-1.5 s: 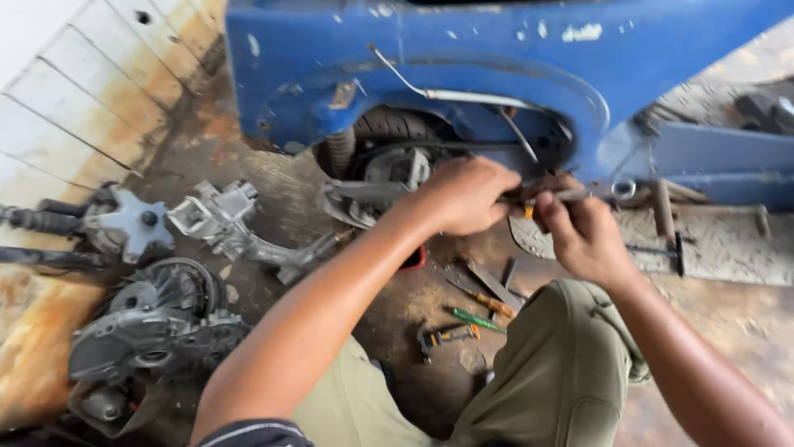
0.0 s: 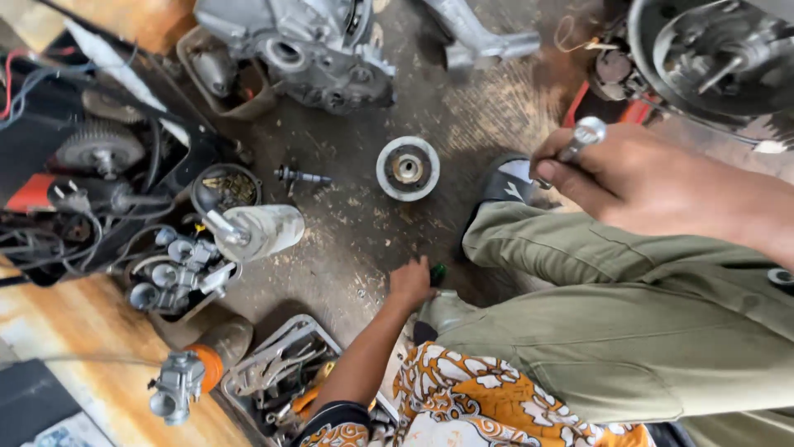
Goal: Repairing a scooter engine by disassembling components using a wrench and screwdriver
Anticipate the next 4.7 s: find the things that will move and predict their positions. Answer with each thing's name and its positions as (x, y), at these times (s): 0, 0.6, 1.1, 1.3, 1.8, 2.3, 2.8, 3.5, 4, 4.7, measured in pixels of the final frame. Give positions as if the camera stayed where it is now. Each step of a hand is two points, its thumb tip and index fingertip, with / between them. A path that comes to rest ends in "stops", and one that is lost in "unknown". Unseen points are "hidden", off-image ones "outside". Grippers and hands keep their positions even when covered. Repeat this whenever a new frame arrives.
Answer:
silver combination wrench: (568, 151) outside outside outside outside outside outside outside outside outside
screwdriver with green and black handle: (437, 273) (529, 108) (565, 138) stops
left hand: (433, 293)/(421, 267) (527, 123)/(523, 104) (691, 18)/(668, 24) outside outside outside outside outside outside outside
right hand: (555, 176)/(549, 184) outside/(791, 108) outside outside outside outside outside outside outside outside

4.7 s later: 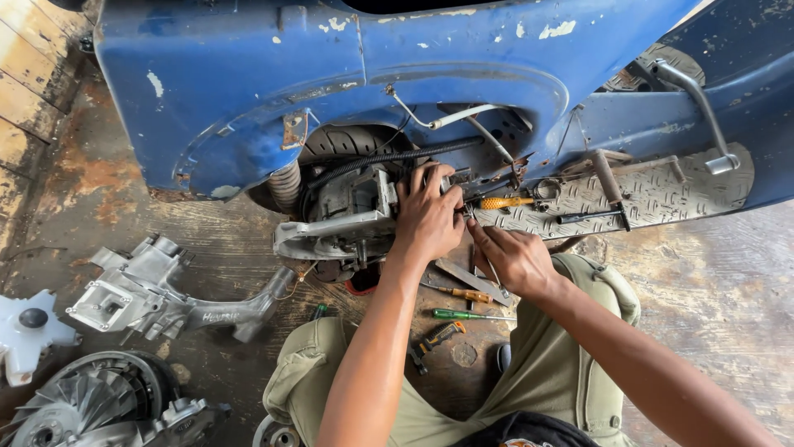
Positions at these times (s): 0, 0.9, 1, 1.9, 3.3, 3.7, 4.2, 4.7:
silver combination wrench: (486, 255) (498, 264) (494, 264) (483, 226) (479, 256) (486, 254) (485, 174) (489, 166)
right hand: (480, 246)/(472, 226) (487, 248)/(477, 239) (484, 255)/(476, 243) (476, 228)/(470, 212) (481, 247)/(465, 230) (479, 241)/(468, 222) (471, 186)/(480, 196) (479, 170)/(485, 191)

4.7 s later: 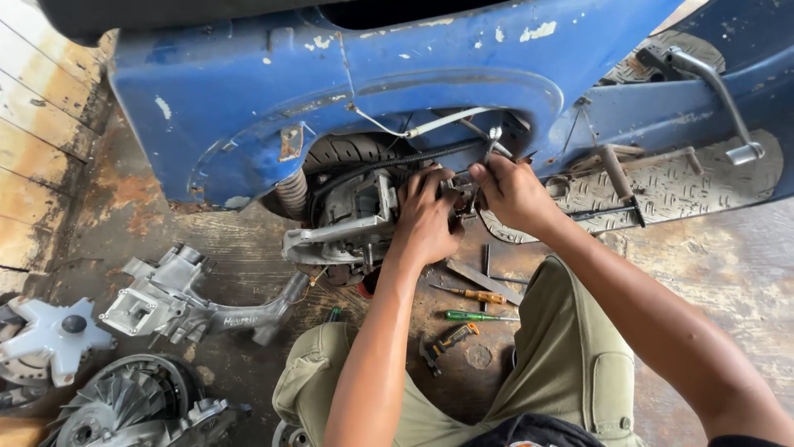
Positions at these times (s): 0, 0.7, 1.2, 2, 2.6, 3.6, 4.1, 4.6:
silver combination wrench: (485, 164) (497, 258) (480, 253) (485, 259) (503, 248) (497, 253) (482, 248) (490, 180)
right hand: (475, 169)/(483, 190) (490, 253)/(481, 238) (482, 258)/(466, 232) (483, 264)/(469, 245) (489, 241)/(479, 225) (483, 247)/(476, 228) (477, 247)/(470, 225) (469, 186)/(486, 198)

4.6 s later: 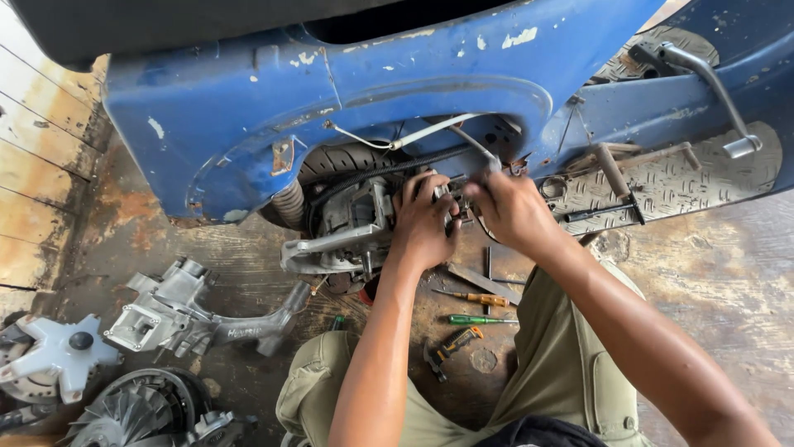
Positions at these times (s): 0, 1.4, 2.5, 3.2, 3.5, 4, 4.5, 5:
silver combination wrench: (484, 184) (487, 199) (468, 232) (473, 207) (488, 247) (475, 255) (454, 165) (452, 167)
right hand: (464, 191)/(481, 202) (471, 204)/(475, 200) (471, 224)/(460, 213) (460, 210)/(464, 201) (478, 250)/(473, 235) (484, 257)/(463, 242) (444, 177)/(463, 187) (445, 173)/(463, 180)

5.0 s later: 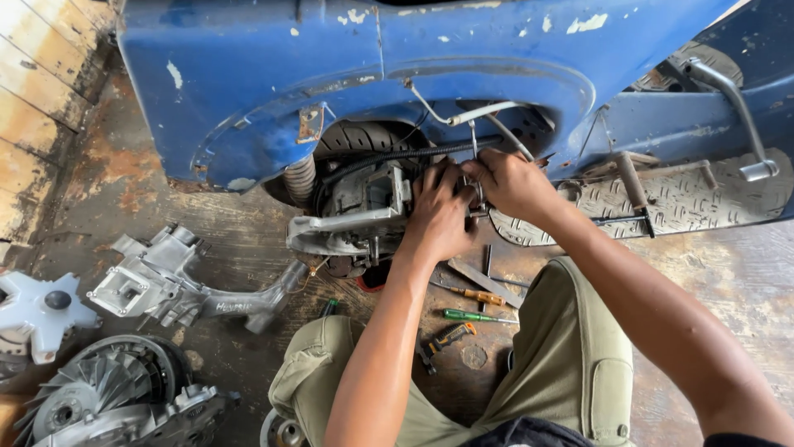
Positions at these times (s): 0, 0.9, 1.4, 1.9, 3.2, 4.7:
silver combination wrench: (475, 161) (492, 252) (477, 167) (508, 248) (508, 209) (483, 171)
left hand: (469, 221)/(470, 200) (467, 222)/(468, 210) (471, 221)/(470, 192) (474, 222)/(472, 209) (474, 221)/(471, 201) (476, 228)/(470, 184)
right hand: (467, 167)/(484, 177) (497, 257)/(482, 242) (467, 179)/(489, 189) (501, 247)/(493, 229) (489, 212)/(491, 207) (472, 185)/(491, 198)

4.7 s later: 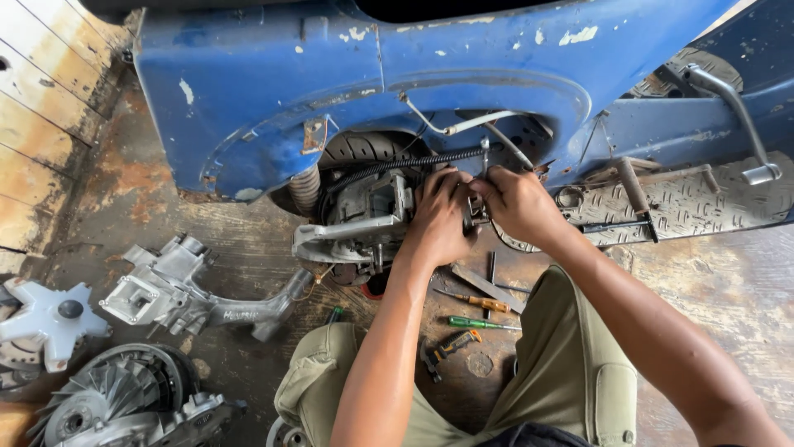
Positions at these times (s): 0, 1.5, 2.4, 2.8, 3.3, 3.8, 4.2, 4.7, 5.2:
silver combination wrench: (483, 174) (481, 164) (520, 192) (506, 256) (489, 256) (478, 165) (501, 169) (505, 258) (490, 257)
left hand: (477, 231)/(471, 187) (446, 189)/(458, 162) (451, 192)/(465, 179) (459, 211)/(474, 205) (460, 214)/(474, 210) (461, 216)/(465, 202) (457, 219)/(466, 208) (461, 215)/(474, 214) (461, 214)/(471, 209)
right hand: (472, 189)/(491, 201) (469, 186)/(485, 196) (495, 202)/(503, 208) (500, 255)/(485, 241) (503, 265)/(478, 247) (468, 189)/(486, 198) (486, 189)/(493, 200) (506, 259)/(486, 248) (504, 253)/(478, 243)

